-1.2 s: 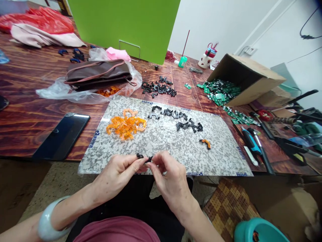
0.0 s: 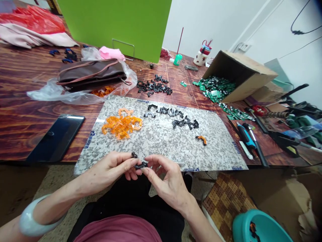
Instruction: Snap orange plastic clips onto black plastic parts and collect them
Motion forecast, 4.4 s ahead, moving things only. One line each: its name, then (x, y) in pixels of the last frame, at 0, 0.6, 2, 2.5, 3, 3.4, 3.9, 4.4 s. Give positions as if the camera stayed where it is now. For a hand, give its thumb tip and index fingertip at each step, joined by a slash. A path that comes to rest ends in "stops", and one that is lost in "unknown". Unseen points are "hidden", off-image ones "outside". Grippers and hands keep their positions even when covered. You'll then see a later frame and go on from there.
black curved plastic part: (140, 163) (138, 160) (144, 155) (144, 156) (145, 157) (145, 154) (143, 152) (141, 151)
left hand: (140, 162)/(141, 174) (140, 160)/(141, 171) (142, 156)/(145, 158) (145, 162)/(146, 171) (146, 161)/(141, 178) (140, 146)/(146, 163) (130, 142)/(144, 162) (134, 145)/(143, 159)
right hand: (145, 170)/(143, 162) (145, 163)/(141, 159) (143, 166)/(146, 163) (149, 155)/(145, 160) (148, 154)/(146, 166) (153, 146)/(146, 158) (148, 146)/(145, 159) (152, 144)/(147, 158)

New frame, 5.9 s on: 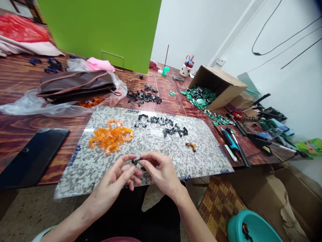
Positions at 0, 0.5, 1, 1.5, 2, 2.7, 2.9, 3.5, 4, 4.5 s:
black curved plastic part: (136, 161) (127, 159) (126, 163) (126, 163) (127, 162) (130, 162) (131, 162) (125, 162) stops
orange plastic clip: hidden hidden hidden (128, 131) (147, 152) (149, 160) (147, 159) (127, 164) stops
left hand: (136, 165)/(136, 158) (124, 162)/(131, 156) (123, 161)/(131, 162) (123, 163)/(132, 163) (125, 160)/(131, 160) (129, 161)/(133, 161) (129, 161)/(135, 161) (130, 165)/(134, 174) (131, 166)/(135, 173) (132, 168)/(137, 173)
right hand: (142, 160)/(139, 160) (129, 159)/(131, 163) (138, 125)/(134, 126) (129, 131)/(129, 133) (148, 147)/(150, 152) (152, 160)/(151, 161) (149, 162)/(148, 162) (129, 169)/(129, 167) (131, 170)/(128, 169) (133, 171)/(129, 171)

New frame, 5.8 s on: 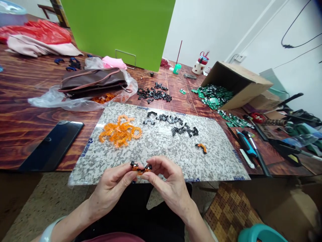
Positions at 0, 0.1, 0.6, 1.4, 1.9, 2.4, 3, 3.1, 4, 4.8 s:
black curved plastic part: (141, 167) (141, 167) (141, 168) (142, 170) (143, 169) (143, 169) (144, 169) (144, 168) (150, 164) (147, 167)
orange plastic clip: (141, 171) (141, 171) (141, 173) (141, 173) (143, 172) (142, 172) (143, 172) (144, 173) (150, 168) (147, 171)
left hand: (137, 172)/(146, 168) (137, 172)/(146, 167) (136, 173)/(146, 169) (136, 174)/(145, 174) (137, 172)/(137, 182) (137, 171)/(140, 180) (140, 172)/(142, 180) (143, 174)/(145, 181) (145, 171)/(152, 168) (142, 172)/(149, 173)
right hand: (144, 174)/(146, 165) (143, 175)/(146, 165) (140, 178)/(146, 174) (140, 177)/(145, 178) (140, 178)/(146, 177) (140, 177)/(148, 175) (142, 177)/(146, 172) (146, 176)/(145, 164) (152, 168)/(149, 162) (151, 170)/(148, 170)

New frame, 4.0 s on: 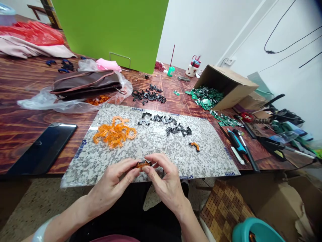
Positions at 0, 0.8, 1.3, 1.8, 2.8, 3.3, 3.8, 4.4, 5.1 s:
black curved plastic part: (144, 163) (141, 166) (140, 165) (127, 157) (127, 156) (135, 158) (141, 162) (139, 163) (139, 170)
orange plastic clip: (143, 166) (141, 170) (141, 169) (141, 153) stops
orange plastic clip: (133, 131) (133, 131) (133, 131) (133, 131) (142, 137) (150, 160) (141, 165) (140, 165) (138, 172)
left hand: (139, 170)/(146, 167) (136, 172)/(143, 171) (135, 170)/(140, 175) (120, 162)/(125, 165) (122, 159)/(129, 165) (132, 161)/(137, 165) (137, 167)/(143, 166) (139, 172)/(146, 168) (136, 177)/(144, 175)
right hand: (145, 166)/(143, 161) (145, 169)/(142, 169) (147, 167)/(141, 164) (145, 145)/(143, 143) (145, 137)/(145, 136) (155, 159)/(153, 157) (151, 164)/(143, 158) (149, 168)/(141, 162) (142, 174)/(139, 167)

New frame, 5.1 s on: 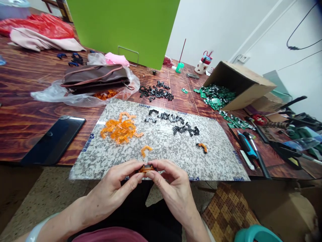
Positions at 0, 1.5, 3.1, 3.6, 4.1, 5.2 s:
black curved plastic part: (146, 168) (146, 178) hidden (92, 187) (87, 184) (84, 186)
orange plastic clip: (145, 171) (146, 181) hidden (95, 186) (87, 186) (79, 189)
small mallet with metal shaft: (258, 155) (258, 155) hidden hidden (189, 170) (160, 195)
left hand: (142, 174)/(151, 173) (140, 181)/(147, 186) unknown
right hand: (149, 172)/(146, 165) (149, 181)/(146, 183) unknown

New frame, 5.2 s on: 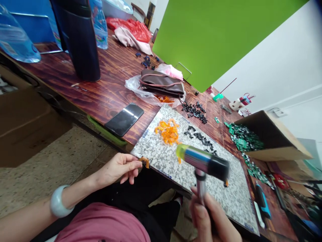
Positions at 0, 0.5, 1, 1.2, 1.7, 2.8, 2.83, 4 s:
black curved plastic part: (144, 161) (147, 168) (168, 173) (172, 173) (186, 174) (187, 184) (187, 184) (194, 172)
orange plastic clip: (145, 162) (147, 167) (168, 175) (172, 175) (185, 176) (187, 183) (187, 183) (194, 172)
small mallet with metal shaft: (202, 198) (198, 187) (206, 195) (213, 199) (230, 205) (231, 227) (234, 230) (258, 199)
left hand: (146, 164)/(138, 172) (146, 171)/(144, 174) (162, 178)/(166, 173) (167, 179)/(170, 173) (181, 180)/(183, 174) (192, 189)/(179, 191) (192, 189)/(179, 191) (195, 176)/(189, 171)
right hand: (190, 204)/(187, 191) (193, 194)/(191, 185) (200, 200)/(197, 193) (204, 202)/(201, 196) (212, 206)/(207, 199) (214, 235)/(214, 223) (216, 237)/(218, 225) (257, 196)/(258, 199)

